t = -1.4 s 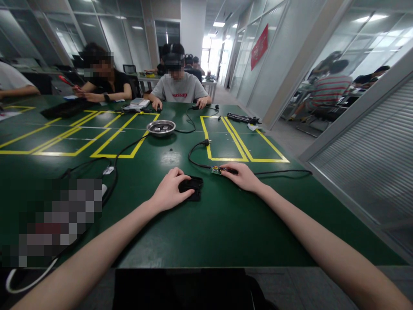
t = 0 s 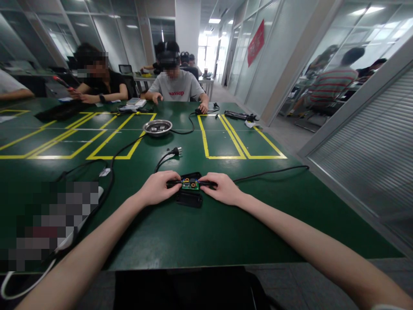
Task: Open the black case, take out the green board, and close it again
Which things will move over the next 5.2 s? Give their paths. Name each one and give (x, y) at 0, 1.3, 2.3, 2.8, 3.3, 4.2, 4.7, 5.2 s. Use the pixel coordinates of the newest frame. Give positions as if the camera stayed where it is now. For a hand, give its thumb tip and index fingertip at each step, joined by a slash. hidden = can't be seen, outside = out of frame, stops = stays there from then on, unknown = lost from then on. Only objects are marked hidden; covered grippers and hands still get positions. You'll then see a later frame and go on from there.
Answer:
green circuit board with black power cord: (190, 184) (190, 187) (191, 186) (193, 181) (193, 193) stops
left hand: (179, 185)/(180, 184) (180, 187)/(186, 183) (182, 187)/(188, 180) (182, 183)/(184, 177) (182, 193)/(180, 193) (181, 194)/(180, 197) (188, 200)/(181, 199) (192, 204)/(193, 170)
right hand: (201, 187)/(197, 184) (198, 195)/(192, 182) (199, 194)/(195, 179) (207, 179)/(206, 176) (210, 184)/(227, 189) (204, 190)/(209, 194) (205, 187)/(197, 170) (204, 188)/(196, 185)

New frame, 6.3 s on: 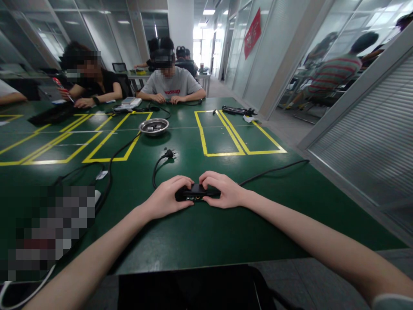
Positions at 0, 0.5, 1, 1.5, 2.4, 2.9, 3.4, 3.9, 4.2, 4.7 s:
green circuit board with black power cord: (195, 197) hidden hidden hidden (239, 154) (196, 191) hidden hidden hidden hidden
left hand: (192, 202)/(191, 194) (192, 200)/(190, 192) (193, 195)/(193, 182) (198, 197)/(195, 185) (195, 195)/(191, 187) (195, 197)/(191, 190) (194, 195)/(186, 193) (195, 202)/(195, 186) (195, 198)/(196, 187) (194, 201)/(192, 193)
right hand: (204, 198)/(206, 194) (202, 203)/(199, 193) (199, 191)/(197, 184) (201, 196)/(193, 189) (198, 197)/(196, 187) (198, 197)/(197, 188) (198, 198)/(192, 185) (199, 188)/(195, 186) (201, 184)/(199, 185) (199, 201)/(196, 194)

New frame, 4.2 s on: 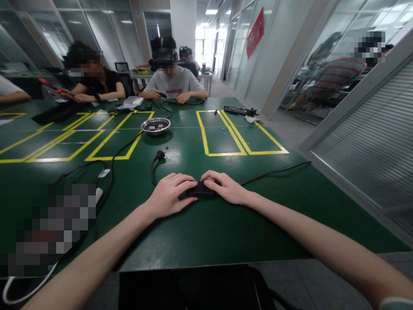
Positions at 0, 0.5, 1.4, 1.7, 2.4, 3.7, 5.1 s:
green circuit board with black power cord: hidden hidden hidden (279, 149) (274, 151) (275, 149) (217, 173)
black case bottom half: (201, 195) (199, 196) (241, 153) (279, 150) (272, 152) hidden (197, 195)
black case lid: (201, 189) (199, 192) (241, 149) (279, 147) (278, 143) (275, 148) (194, 181)
left hand: (196, 197)/(197, 186) (196, 200)/(193, 192) (194, 202)/(197, 188) (196, 203)/(198, 191) (195, 204)/(197, 192) (196, 204)/(198, 192) (202, 198)/(201, 175)
right hand: (203, 183)/(200, 184) (200, 201)/(198, 194) (239, 155)/(241, 152) (276, 151)/(280, 149) (280, 145)/(283, 141) (268, 147)/(269, 149) (223, 174)/(218, 165)

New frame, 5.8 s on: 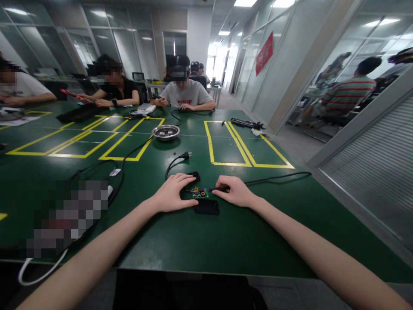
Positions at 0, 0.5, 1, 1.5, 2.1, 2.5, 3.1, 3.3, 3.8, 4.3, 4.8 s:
green circuit board with black power cord: (201, 193) (199, 190) (200, 189) (199, 190) (198, 190) (198, 191) (195, 193) (195, 198) (196, 202) (197, 196) (197, 195)
black case bottom half: (206, 208) (206, 208) (206, 208) (206, 208) (206, 208) (206, 208) (206, 208) (206, 208) (206, 208) (203, 194) (204, 193)
black case lid: (192, 177) (201, 176) stops
left hand: (198, 203)/(199, 180) (190, 198)/(200, 182) (188, 196)/(199, 182) (188, 194)/(199, 183) (187, 195)/(197, 184) (182, 189)/(183, 190) (183, 192)/(174, 191) (183, 197)/(172, 194) (184, 204)/(183, 201) (185, 196)/(184, 197) (185, 193)/(180, 198)
right hand: (212, 192)/(219, 192) (211, 189)/(207, 183) (210, 189)/(204, 180) (209, 193)/(201, 183) (206, 202)/(202, 184) (209, 192)/(208, 186) (211, 189)/(222, 199) (210, 192)/(224, 200) (211, 197)/(221, 203) (211, 197)/(210, 200) (211, 196)/(211, 198)

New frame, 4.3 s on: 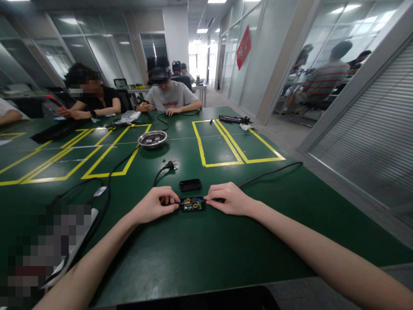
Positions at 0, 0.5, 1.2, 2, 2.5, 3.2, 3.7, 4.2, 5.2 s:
black case lid: (190, 184) (190, 184) (189, 189) (191, 191) (191, 191) (190, 191) (192, 199) stops
left hand: (179, 206)/(178, 207) (179, 203)/(174, 210) (188, 209)/(189, 180) (188, 209)/(192, 183) (187, 208)/(191, 184) (187, 208)/(190, 184) (188, 203)/(187, 197) (192, 204)/(192, 195) (194, 204)/(191, 197)
right hand: (206, 203)/(206, 205) (206, 201)/(207, 203) (200, 196)/(195, 192) (202, 190)/(193, 186) (201, 190)/(192, 187) (201, 190)/(192, 187) (197, 204)/(195, 196) (199, 200)/(195, 198) (196, 204)/(193, 195)

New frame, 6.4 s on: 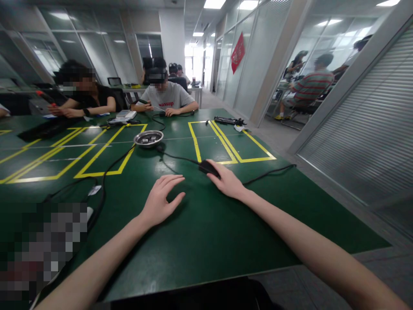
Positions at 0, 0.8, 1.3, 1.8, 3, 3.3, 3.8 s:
green circuit board with black power cord: hidden hidden hidden (251, 157) (259, 156) (231, 169) (202, 204)
black case bottom half: (207, 171) (238, 163) (252, 156) (251, 159) hidden hidden (202, 228)
black case lid: (208, 167) (239, 159) (253, 152) (256, 151) hidden hidden hidden
left hand: (183, 193)/(187, 181) (183, 197)/(188, 191) (183, 197)/(188, 190) (183, 198)/(188, 191) (185, 200)/(189, 195) (186, 200)/(191, 192) (199, 224)/(199, 197)
right hand: (208, 174)/(205, 160) (238, 163)/(239, 156) (249, 156)/(252, 150) (258, 152)/(257, 152) (252, 157)/(257, 156) (225, 173)/(225, 169) (197, 213)/(197, 200)

